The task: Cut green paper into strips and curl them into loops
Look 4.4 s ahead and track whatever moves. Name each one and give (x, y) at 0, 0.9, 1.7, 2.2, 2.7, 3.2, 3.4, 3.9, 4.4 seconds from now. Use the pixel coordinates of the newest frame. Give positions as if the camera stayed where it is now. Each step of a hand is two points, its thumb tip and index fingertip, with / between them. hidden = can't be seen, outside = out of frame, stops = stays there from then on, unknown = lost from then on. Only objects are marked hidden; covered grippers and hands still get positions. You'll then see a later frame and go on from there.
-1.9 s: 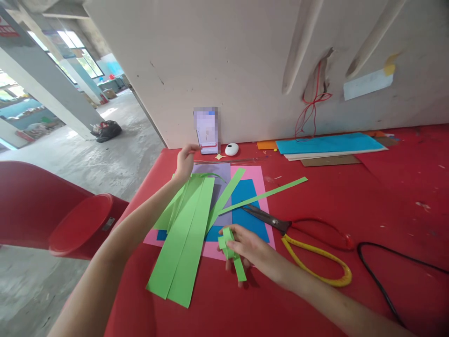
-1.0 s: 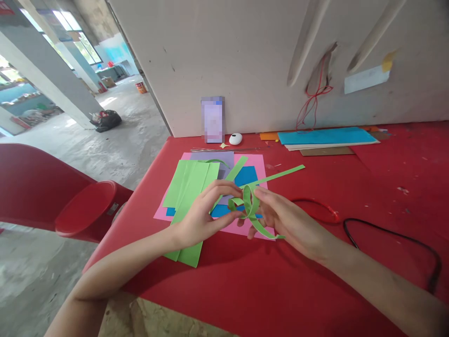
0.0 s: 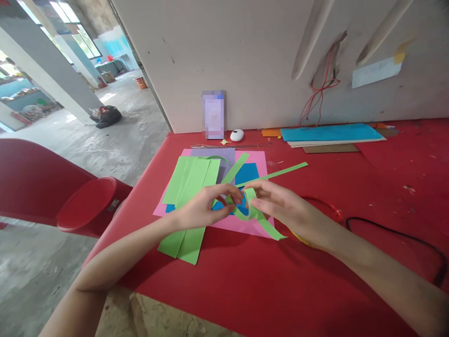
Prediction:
curled green paper strip: (248, 207) (202, 222) (202, 222) (209, 236) (235, 201) (245, 192) (245, 193) (243, 198) (248, 201)
left hand: (228, 203)/(237, 199) (201, 125)/(207, 121) (197, 131)/(204, 126) unknown
right hand: (246, 195)/(239, 191) (236, 214)/(233, 219) (225, 243)/(216, 242) (225, 240)/(224, 246) (251, 207)/(245, 212) (260, 194)/(255, 200) (257, 194)/(253, 201) (254, 198)/(254, 206) (253, 204)/(257, 212)

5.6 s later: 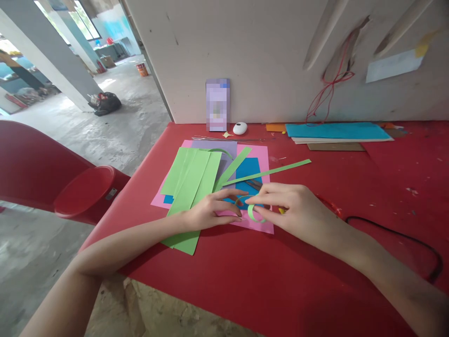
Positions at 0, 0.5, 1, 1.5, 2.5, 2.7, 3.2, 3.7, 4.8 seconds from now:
curled green paper strip: (253, 212) (254, 213) (254, 208) (249, 201) (248, 199) (244, 200) (239, 203) (241, 200) (238, 197)
left hand: (238, 219)/(241, 219) (239, 220)/(242, 225) (239, 223)/(242, 227) (239, 221)/(242, 225) (240, 224)/(233, 200) (240, 224)/(238, 193) (240, 221)/(244, 188) (238, 215)/(245, 186) (238, 211)/(248, 186)
right hand: (256, 204)/(245, 209) (256, 199)/(255, 203) (259, 197)/(256, 203) (256, 196)/(249, 196) (256, 196)/(248, 192) (255, 195)/(247, 189) (250, 199)/(243, 196) (255, 201)/(244, 195) (248, 205)/(248, 208)

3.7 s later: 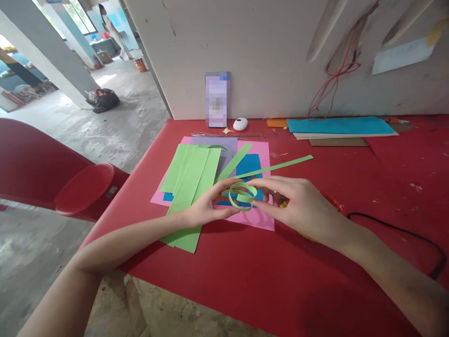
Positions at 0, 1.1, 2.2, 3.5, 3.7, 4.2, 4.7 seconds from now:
curled green paper strip: (241, 197) (239, 194) (244, 217) (247, 221) (247, 219) (245, 209) (246, 211)
left hand: (239, 212)/(245, 182) (239, 208)/(248, 183) (234, 209)/(240, 209) (238, 224)/(239, 228) (239, 226)/(240, 228) (239, 228)/(240, 227) (239, 221)/(239, 220)
right hand: (256, 198)/(244, 191) (249, 201)/(249, 204) (245, 224)/(272, 232) (253, 216)/(264, 228) (254, 212)/(264, 224) (251, 214)/(250, 220) (252, 211)/(251, 222)

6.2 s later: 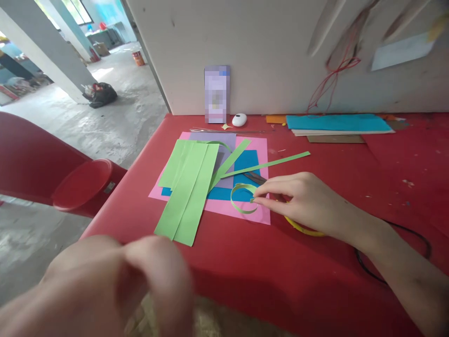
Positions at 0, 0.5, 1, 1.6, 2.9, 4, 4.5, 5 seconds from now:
right hand: (257, 195)/(257, 203) (262, 194)/(260, 200) (256, 199)/(257, 207) (256, 197)/(256, 205) (259, 220)/(255, 215) (260, 206)/(264, 214) (261, 204)/(268, 212) (262, 199)/(267, 205)

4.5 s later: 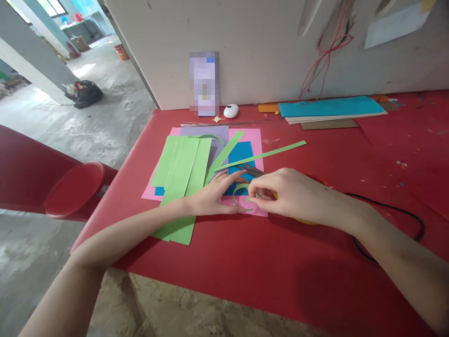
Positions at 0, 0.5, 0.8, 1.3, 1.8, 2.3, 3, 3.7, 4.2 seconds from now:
curled green paper strip: (243, 197) (245, 191) (245, 195) (241, 211) (241, 210) (244, 204) (246, 198) stops
left hand: (245, 211)/(251, 173) (244, 212)/(251, 179) (236, 196)/(247, 182) (238, 198)/(236, 199) (237, 197)/(237, 200) (234, 194)/(237, 193) (230, 192)/(238, 190) (233, 192)/(241, 190) (231, 193)/(235, 195)
right hand: (255, 198)/(263, 205) (256, 192)/(262, 198) (255, 195)/(262, 201) (260, 208)/(262, 219) (260, 207)/(262, 217) (257, 207)/(260, 216) (258, 198)/(267, 203) (253, 194)/(263, 198) (255, 192)/(263, 196)

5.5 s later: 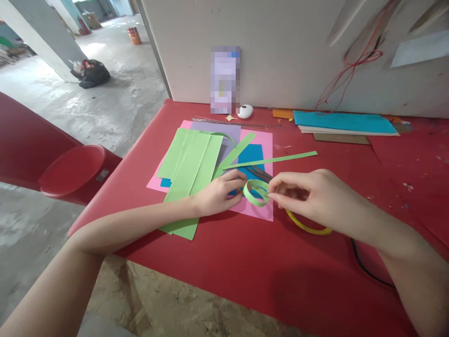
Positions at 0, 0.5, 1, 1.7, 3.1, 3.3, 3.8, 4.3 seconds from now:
curled green paper strip: (256, 193) (254, 188) (258, 186) (256, 188) (263, 176) (264, 176) (248, 180) (256, 162)
left hand: (241, 191)/(250, 193) (248, 190)/(255, 163) (246, 188)/(255, 170) (248, 183)/(253, 178) (248, 190)/(256, 172) (249, 193)/(258, 169) (245, 164)/(254, 166) (225, 133)/(241, 137)
right hand: (267, 196)/(272, 201) (268, 191)/(273, 197) (272, 184)/(277, 191) (274, 183)/(277, 190) (282, 174)/(282, 179) (283, 173)/(284, 178) (282, 171)/(285, 177) (318, 144)/(317, 140)

